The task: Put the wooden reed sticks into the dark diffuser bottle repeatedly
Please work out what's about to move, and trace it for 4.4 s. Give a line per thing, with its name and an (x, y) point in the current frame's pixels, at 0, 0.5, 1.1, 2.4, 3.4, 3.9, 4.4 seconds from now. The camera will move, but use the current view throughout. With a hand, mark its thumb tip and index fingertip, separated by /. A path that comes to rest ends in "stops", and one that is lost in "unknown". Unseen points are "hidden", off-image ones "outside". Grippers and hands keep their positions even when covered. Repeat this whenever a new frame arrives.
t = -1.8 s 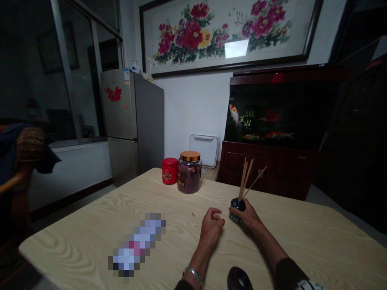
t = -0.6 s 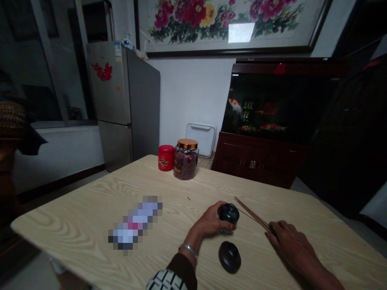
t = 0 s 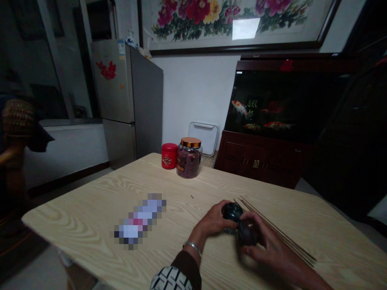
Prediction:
dark round lid: (247, 234) (237, 197) (238, 201) stops
left hand: (239, 229)/(236, 206) (240, 229)/(236, 206) (240, 230)/(237, 205) (239, 228)/(238, 204) (221, 214)/(222, 208) (224, 209)/(220, 213) (228, 193)/(216, 207)
right hand: (246, 243)/(238, 219) (237, 200)/(243, 197) (234, 211)/(242, 184) (236, 207)/(236, 195) (252, 206)/(249, 219) (253, 208)/(250, 221) unknown

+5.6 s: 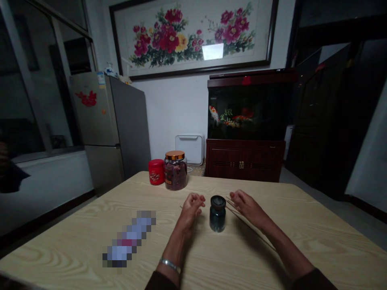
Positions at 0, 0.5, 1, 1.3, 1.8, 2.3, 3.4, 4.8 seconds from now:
dark round lid: (218, 201) (216, 201) (216, 202) (216, 202) (217, 201) (222, 185) (233, 250) (233, 250)
wooden reed stick: hidden hidden hidden hidden hidden hidden (249, 222) (230, 176)
left hand: (203, 198)/(201, 201) (222, 222)/(218, 208) stops
right hand: (232, 192)/(234, 202) (211, 206)/(216, 200) (213, 208)/(214, 198) (214, 210)/(212, 195) (214, 209)/(211, 194) (218, 196)/(218, 183) (249, 223)/(249, 227) (223, 187)/(225, 189)

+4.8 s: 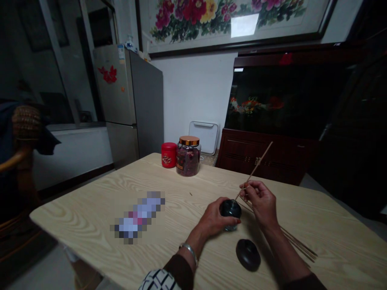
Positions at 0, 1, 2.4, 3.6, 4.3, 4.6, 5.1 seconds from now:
wooden reed stick: (253, 172) (246, 181) stops
wooden reed stick: hidden hidden (263, 194) (243, 175) stops
right hand: (246, 183)/(247, 186) (268, 214)/(269, 219) (267, 201)/(266, 203) (247, 191)/(243, 194) (268, 216)/(268, 220) (269, 216)/(269, 220) (279, 191)/(281, 186)

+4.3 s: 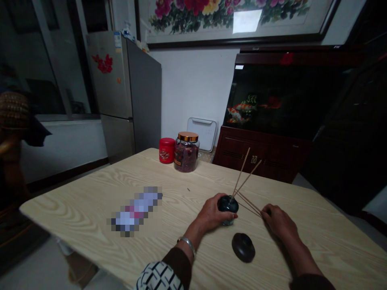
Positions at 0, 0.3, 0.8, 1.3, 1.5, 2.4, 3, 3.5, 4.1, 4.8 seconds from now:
wooden reed stick: hidden hidden (277, 187) (273, 174) (259, 171) (250, 174) (250, 174) (250, 174) hidden hidden
wooden reed stick: hidden hidden hidden hidden hidden hidden (278, 185) (267, 176) hidden hidden
right hand: (263, 211)/(263, 215) (264, 211)/(264, 215) (276, 188)/(278, 183) (262, 179)/(265, 179) (249, 180)/(251, 179) (265, 213)/(264, 217) (276, 186)/(276, 183) (259, 180)/(260, 179) (257, 201)/(257, 205) (265, 191)/(266, 192)

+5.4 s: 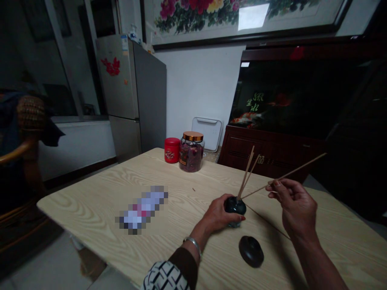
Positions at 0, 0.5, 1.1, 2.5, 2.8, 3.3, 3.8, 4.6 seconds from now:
dark glass diffuser bottle: (235, 211) (234, 211) (234, 210) (234, 211) (234, 211) (240, 198) (241, 190) (241, 190)
bunch of wooden reed sticks: (247, 175) (247, 175) (247, 175) (247, 175) (247, 175) (248, 164) (250, 159) (250, 159)
wooden reed stick: (272, 225) (272, 225) (267, 219) (251, 173) (256, 175) (260, 167) (258, 162) (258, 162)
left hand: (245, 221)/(238, 200) (245, 220)/(237, 199) (245, 221)/(238, 200) (244, 220)/(238, 200) (242, 220)/(237, 199) (237, 218)/(227, 190) (234, 207)/(232, 196) (260, 198)/(241, 142)
right hand: (274, 181)/(276, 182) (250, 193)/(249, 195) (268, 217)/(268, 222) (243, 189)/(244, 190) (240, 205)/(241, 196) (239, 196)/(241, 188) (255, 198)/(253, 196) outside/(373, 152)

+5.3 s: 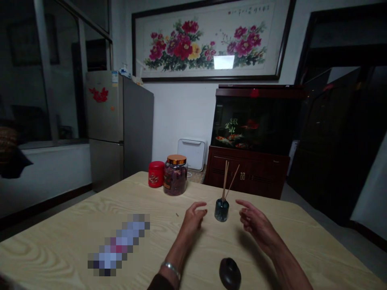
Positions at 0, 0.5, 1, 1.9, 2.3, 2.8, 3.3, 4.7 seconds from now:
dark glass diffuser bottle: (221, 210) (221, 212) (219, 232) stops
dark round lid: (230, 273) (230, 273) (230, 273) (229, 271) (232, 212) (219, 215) stops
bunch of wooden reed sticks: (226, 180) (225, 181) (236, 183) (243, 236) stops
left hand: (210, 211)/(209, 204) (211, 228)/(208, 213) (226, 246)/(218, 222) (225, 245)/(218, 220) stops
right hand: (243, 210)/(237, 203) (217, 209)/(220, 203) (231, 185)/(228, 194) (230, 274)/(223, 248) (229, 217)/(229, 204) (218, 218)/(221, 212) (220, 224)/(226, 199) (217, 221)/(219, 209)

